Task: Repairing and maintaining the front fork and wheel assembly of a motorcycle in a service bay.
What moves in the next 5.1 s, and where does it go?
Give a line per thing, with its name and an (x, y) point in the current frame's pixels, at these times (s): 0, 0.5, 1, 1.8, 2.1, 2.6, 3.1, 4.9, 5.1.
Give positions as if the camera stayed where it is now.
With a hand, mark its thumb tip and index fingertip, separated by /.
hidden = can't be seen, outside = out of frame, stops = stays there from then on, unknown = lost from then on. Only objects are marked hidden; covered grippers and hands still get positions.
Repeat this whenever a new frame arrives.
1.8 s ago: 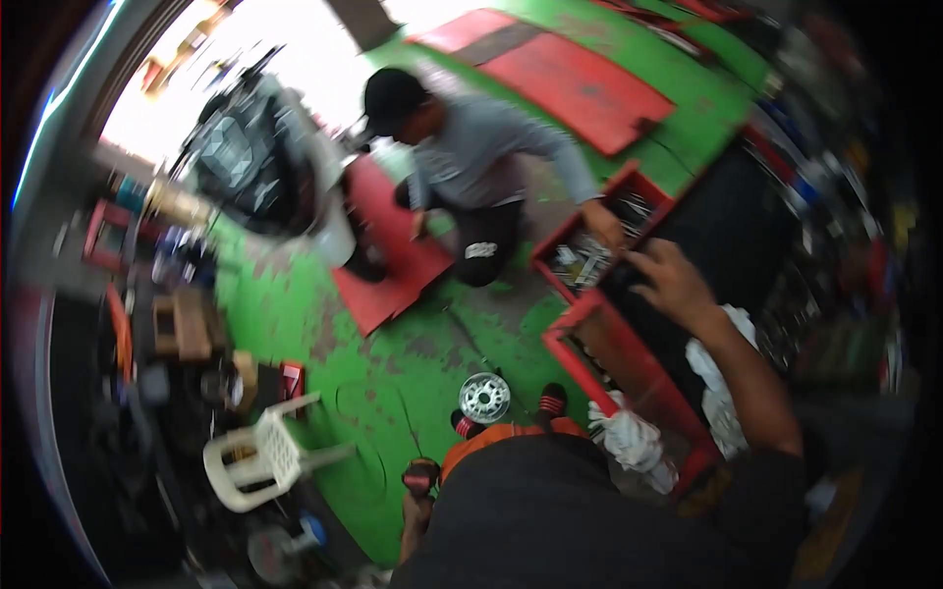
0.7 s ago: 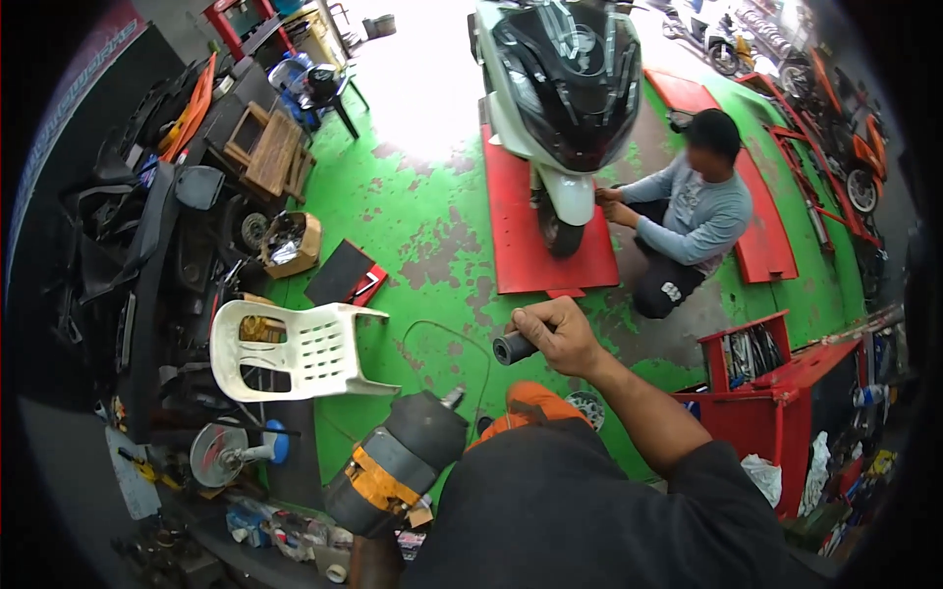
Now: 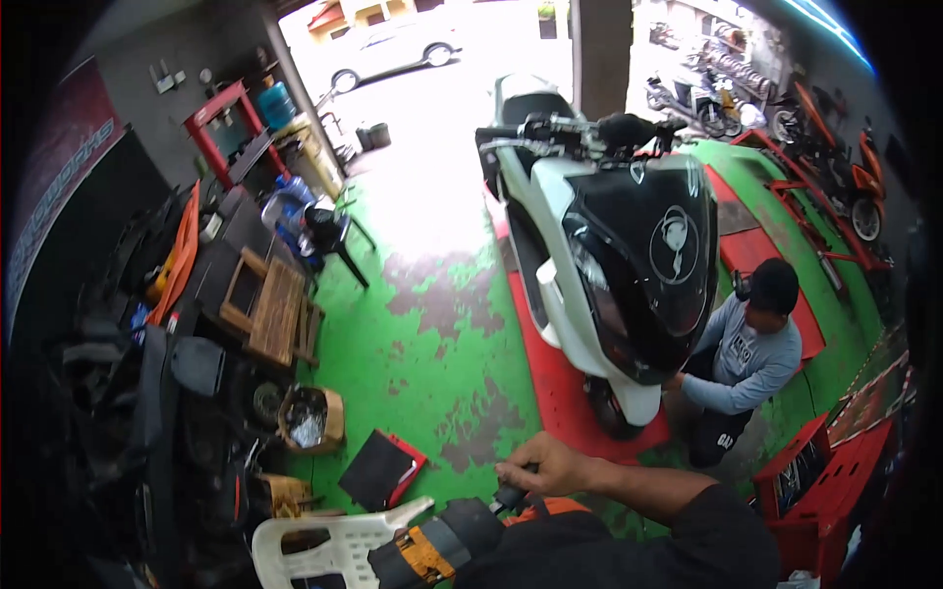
black and yellow cordless impact wrench: (436, 548) (355, 396) (366, 267) (413, 258) (390, 264) (402, 269) (427, 286) stops
black deep socket: (510, 495) (398, 349) (408, 242) (470, 270) (420, 288) (425, 286) (447, 287) stops
red scissor jack with black rubber top: (382, 471) (382, 471) (382, 471) (382, 471) (382, 471) (382, 471) (382, 471) (440, 437) (475, 447)
left hand: (434, 543)/(451, 517) (369, 390)/(387, 373) (354, 254)/(365, 247) (395, 208)/(416, 188) (366, 208)/(394, 198) (384, 269)/(416, 260) (418, 293)/(434, 278) stops
right hand: (499, 470)/(509, 481) (401, 334)/(409, 343) (403, 219)/(411, 245) (403, 252)/(419, 241) (383, 266)/(396, 259) (398, 292)/(413, 289) (366, 417)/(374, 428) (495, 432)/(488, 447) (527, 462)/(521, 477)

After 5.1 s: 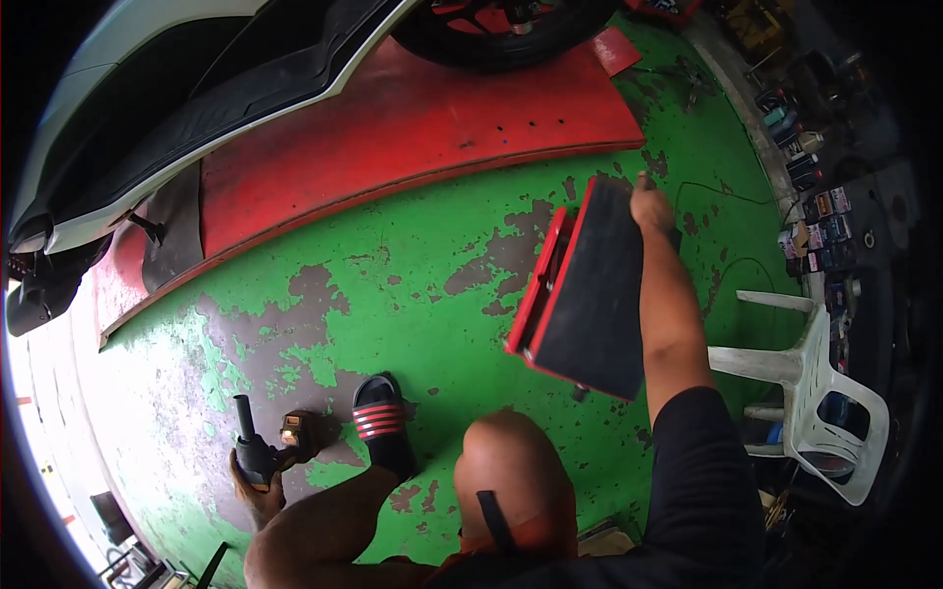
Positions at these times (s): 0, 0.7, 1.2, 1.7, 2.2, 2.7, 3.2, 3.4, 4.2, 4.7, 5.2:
black and yellow cordless impact wrench: (259, 461) (260, 466) (263, 408) (300, 385) (317, 354) (320, 345) (321, 343) (323, 345) (329, 343) (336, 344) (339, 342)
black deep socket: (245, 415) (246, 414) (280, 349) (371, 354) (394, 325) (398, 325) stops
red scissor jack with black rubber top: (592, 292) (605, 282) (529, 287) (540, 288) (543, 288) (544, 295) (542, 288) (540, 287) (532, 291) stops
left hand: (275, 479)/(231, 449) (255, 465)/(235, 451) (287, 423)/(272, 410) (324, 415)/(327, 406) (341, 384)/(354, 376) (345, 377)/(356, 360) (349, 373)/(357, 363) (350, 373)/(358, 364) (354, 371)/(361, 362) stops
right hand: (637, 175)/(645, 195) (669, 253)/(689, 246) (598, 242)/(626, 228) (598, 243)/(626, 229) (607, 260)/(637, 249) (606, 258)/(633, 246) (602, 258)/(630, 242) (599, 258)/(628, 240) (588, 262)/(616, 246) (581, 266)/(608, 250) (576, 269)/(603, 253)

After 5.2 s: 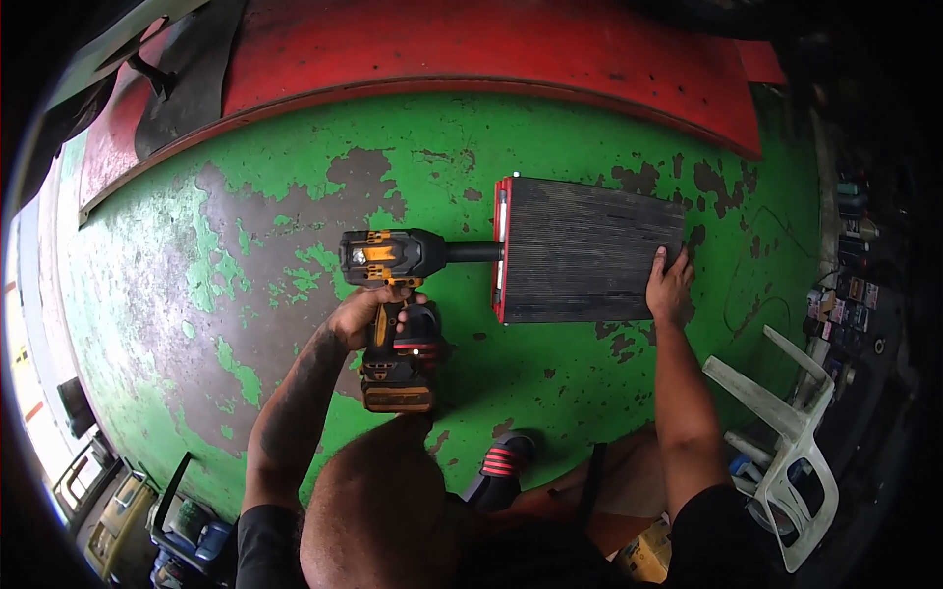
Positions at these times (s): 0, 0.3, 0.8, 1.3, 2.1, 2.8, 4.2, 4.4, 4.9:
black and yellow cordless impact wrench: (392, 259) (391, 261) (322, 270) (278, 312) stops
black deep socket: (473, 252) (473, 251) (391, 238) (327, 267) (313, 274) stops
red scissor jack with black rubber top: (589, 250) (590, 248) (586, 246) (589, 244) (589, 254) (560, 289) (518, 283) (489, 221) (436, 118)
left hand: (403, 292)/(412, 285) (402, 294)/(413, 287) (335, 294)/(349, 287) (297, 327)/(306, 331) (503, 226)/(484, 229) (483, 314)/(465, 327) (421, 337)/(421, 281) (380, 299)/(380, 239) (330, 153)/(342, 137)
right hand: (661, 250)/(688, 245) (663, 248)/(689, 243) (660, 246)/(682, 240) (662, 244)/(685, 244) (602, 333)/(611, 332) (589, 354)/(552, 328) (584, 338)/(555, 321) (575, 268)/(548, 258) (532, 109)/(535, 108)

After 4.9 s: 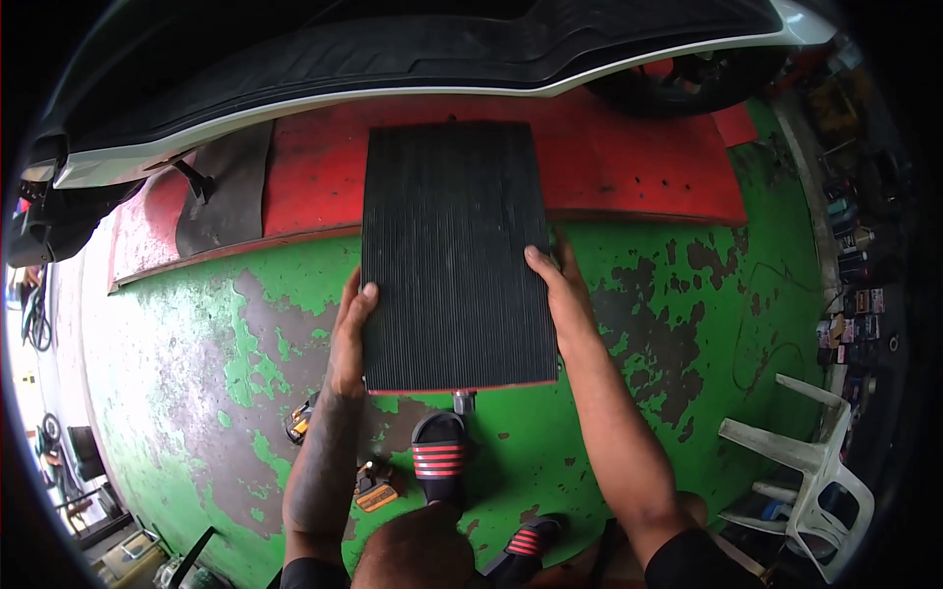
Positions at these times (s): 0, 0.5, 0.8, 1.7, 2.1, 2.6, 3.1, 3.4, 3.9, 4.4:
black and yellow cordless impact wrench: (305, 421) (305, 421) (305, 421) (305, 421) (305, 421) (305, 421) (305, 421) (311, 419) (311, 421) (422, 421)
black deep socket: (352, 385) (352, 385) (352, 385) (352, 385) (352, 385) (352, 385) (352, 385) (336, 389) (349, 385) (428, 304)
red scissor jack with black rubber top: (455, 256) (444, 179) (450, 163) (450, 136) (460, 123) (451, 120) (462, 113) (455, 124) stops
left hand: (370, 291)/(376, 271) (376, 173)/(359, 145) (458, 235)/(488, 187) (465, 180)/(468, 128) (463, 155)/(464, 107) (460, 151)/(458, 103) (451, 177)/(445, 130) (319, 443)/(304, 441) (332, 437)/(338, 434) (394, 416)/(374, 376)
right hand: (534, 246)/(537, 236) (508, 132)/(520, 120) (583, 175)/(603, 152) (573, 183)/(589, 158) stops

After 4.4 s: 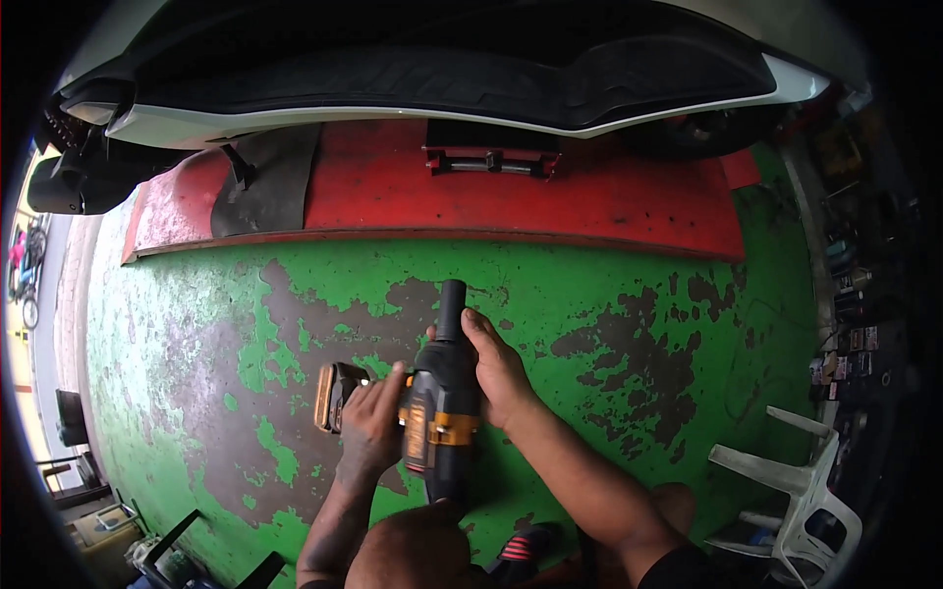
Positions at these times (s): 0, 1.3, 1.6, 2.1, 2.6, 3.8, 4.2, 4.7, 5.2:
black and yellow cordless impact wrench: (441, 412) (492, 260) (482, 253) (481, 248) (475, 244) (475, 239) (477, 238) (459, 234) (468, 239)
black deep socket: (452, 308) (486, 178) (471, 174) (466, 164) (460, 165) (465, 147) (470, 147) (456, 139) (467, 140)
left hand: (412, 408)/(399, 366) (444, 257)/(489, 219) (437, 257)/(469, 208) (444, 267)/(460, 202) (437, 269)/(439, 202) (431, 269)/(433, 196) (438, 277)/(422, 191) (434, 269)/(403, 200) (437, 208)/(430, 222)
right hand: (475, 312)/(449, 320) (474, 186)/(467, 208) (480, 166)/(462, 177) (486, 149)/(449, 161) (478, 152)/(438, 162) (466, 143)/(446, 158) (467, 141)/(450, 155) (461, 135)/(444, 145) (460, 146)/(439, 154)

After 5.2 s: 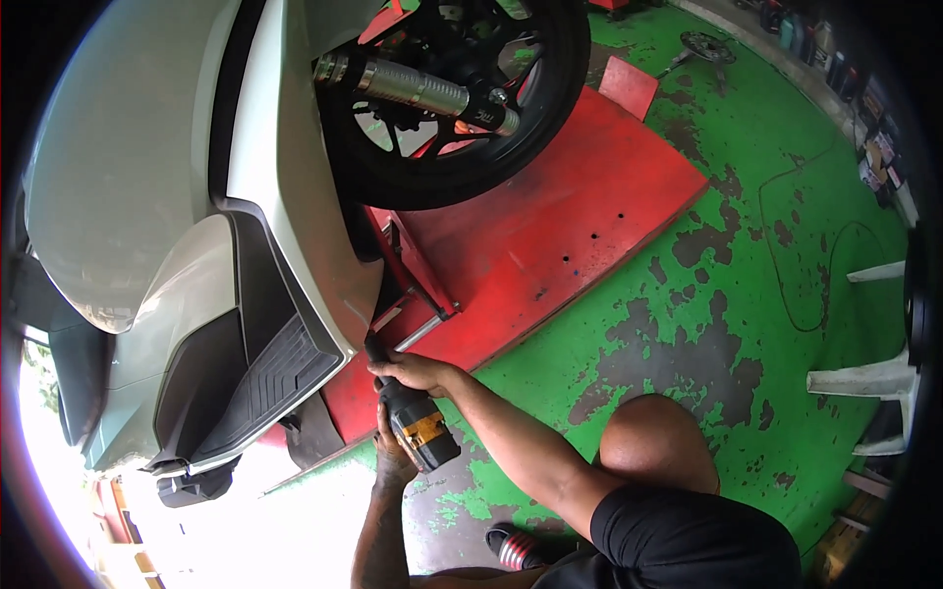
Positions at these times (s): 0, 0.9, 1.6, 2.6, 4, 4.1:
black and yellow cordless impact wrench: (417, 424) (426, 465) (434, 472) (425, 470) stops
black deep socket: (374, 349) (395, 406) (406, 412) stops
left hand: (386, 416)/(407, 402) (451, 472)/(427, 448) (440, 478)/(421, 456) unknown
right hand: (368, 368)/(367, 373) (388, 412)/(394, 411) (401, 414)/(408, 414) (777, 528)/(781, 521) (869, 390)/(860, 394) (871, 377)/(862, 382)

